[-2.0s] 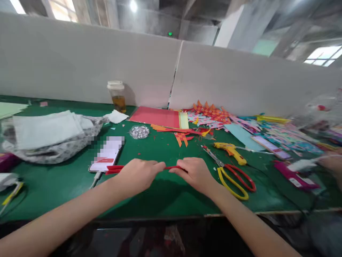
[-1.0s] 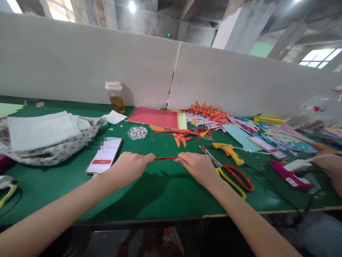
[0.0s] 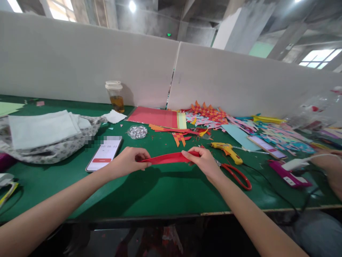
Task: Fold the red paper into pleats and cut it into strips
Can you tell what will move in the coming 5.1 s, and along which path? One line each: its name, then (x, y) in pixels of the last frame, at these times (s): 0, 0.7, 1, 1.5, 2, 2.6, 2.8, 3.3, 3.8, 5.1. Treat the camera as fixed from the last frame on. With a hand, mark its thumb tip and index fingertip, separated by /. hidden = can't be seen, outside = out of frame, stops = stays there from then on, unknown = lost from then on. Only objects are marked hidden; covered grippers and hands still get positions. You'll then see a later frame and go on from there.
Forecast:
red pleated paper sheet: (168, 158) (166, 159) (166, 164) (163, 162) (164, 166) (164, 170) (164, 171) (163, 172) (165, 162) (166, 163)
left hand: (151, 163)/(149, 164) (151, 156)/(145, 164) (156, 171)/(154, 158) (151, 162)/(150, 165) (158, 170)/(155, 170) (158, 169)/(159, 170) (162, 166)/(160, 169) (161, 171)/(158, 171) (156, 157)/(154, 162) (161, 166)/(153, 162)
right hand: (183, 152)/(187, 158) (182, 163)/(180, 151) (179, 162)/(179, 154) (176, 160)/(178, 152) (166, 162)/(166, 161) (165, 163)/(164, 163) (164, 164)/(164, 164) (164, 164)/(163, 165) (172, 156)/(168, 153) (171, 165)/(169, 165)

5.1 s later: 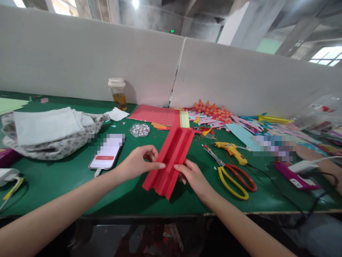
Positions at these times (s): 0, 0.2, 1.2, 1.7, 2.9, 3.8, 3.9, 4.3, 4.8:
red pleated paper sheet: (169, 162) (169, 154) (135, 136) (137, 135) (174, 143) (176, 153) (171, 154) (175, 147) (169, 153)
slim maroon craft knife: hidden hidden hidden (184, 129) (193, 150) (205, 139) (199, 142) (200, 141) (214, 145)
left hand: (164, 165)/(156, 161) (153, 147)/(145, 147) (125, 127)/(132, 123) (132, 139)/(128, 140) (156, 153)/(162, 143) (170, 180)/(163, 164) (168, 182)/(160, 170) (164, 172)/(158, 163) (151, 162)/(149, 163)
right hand: (175, 164)/(172, 164) (187, 159)/(186, 165) (194, 137)/(191, 140) (194, 129)/(190, 129) (183, 146)/(181, 146) (183, 151)/(196, 154) (178, 155)/(191, 157) (183, 152)/(193, 155) (197, 145)/(206, 148)

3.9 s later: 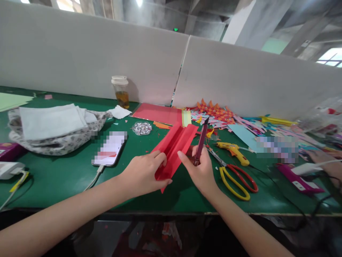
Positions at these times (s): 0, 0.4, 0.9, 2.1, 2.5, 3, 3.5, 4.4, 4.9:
red pleated paper sheet: (174, 152) (177, 146) (171, 152) (166, 155) stops
slim maroon craft knife: (201, 141) (203, 140) (217, 144) (184, 147) (177, 149) (188, 148) (212, 154) (180, 166) (179, 160)
left hand: (170, 180)/(162, 168) (166, 170)/(160, 162) (153, 160)/(151, 161) (155, 170)/(156, 161) (151, 173)/(156, 162) (151, 167)/(156, 163) stops
right hand: (180, 154)/(194, 156) (186, 150)/(196, 154) (199, 145)/(208, 147) (176, 160)/(179, 159) (173, 163)/(177, 160) (183, 163)/(188, 159) (205, 157)/(210, 164) (180, 167)/(181, 162) (179, 161)/(181, 152)

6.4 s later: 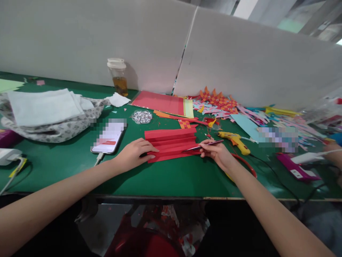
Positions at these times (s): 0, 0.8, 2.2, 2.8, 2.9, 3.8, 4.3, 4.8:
slim maroon craft knife: (205, 145) (236, 141) (212, 144) (221, 142) (222, 142) (187, 148) (207, 144) (228, 143)
right hand: (201, 145)/(201, 145) (229, 138)/(228, 139) (211, 142)/(211, 143) (222, 141)/(220, 142) (223, 140)/(222, 141) (187, 146)/(185, 148) (208, 141)/(206, 143) (230, 140)/(232, 141)

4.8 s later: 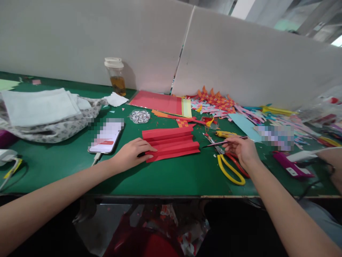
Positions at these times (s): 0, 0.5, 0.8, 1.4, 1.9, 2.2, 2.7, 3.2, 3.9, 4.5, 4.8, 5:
slim maroon craft knife: (226, 142) (202, 146) (211, 143) (208, 141) (177, 146) (189, 144) (217, 142) (226, 139) (204, 142) (208, 142) (213, 141) (218, 142)
right hand: (227, 139)/(229, 140) (202, 144)/(202, 146) (212, 141)/(212, 142) (210, 138)/(210, 139) (177, 144)/(177, 146) (190, 141)/(191, 144) (216, 140)/(217, 141) (226, 137)/(227, 138) (204, 140)/(204, 141) (208, 139)/(209, 141) (213, 139)/(213, 141) (219, 138)/(220, 140)

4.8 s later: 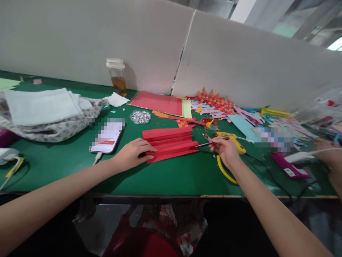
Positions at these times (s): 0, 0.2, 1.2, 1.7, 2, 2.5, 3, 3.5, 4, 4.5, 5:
slim maroon craft knife: (213, 142) (218, 143) (210, 143) (220, 142) (209, 144) (214, 140) (200, 145) (179, 147) (190, 144) (185, 144) (179, 146)
right hand: (213, 140)/(213, 141) (218, 139)/(219, 141) (211, 140)/(210, 141) (222, 138)/(222, 139) (211, 141)/(210, 142) (214, 138)/(215, 139) (202, 141)/(201, 143) (179, 145)/(179, 146) (190, 142)/(190, 144) (185, 141)/(186, 144) (179, 142)/(180, 145)

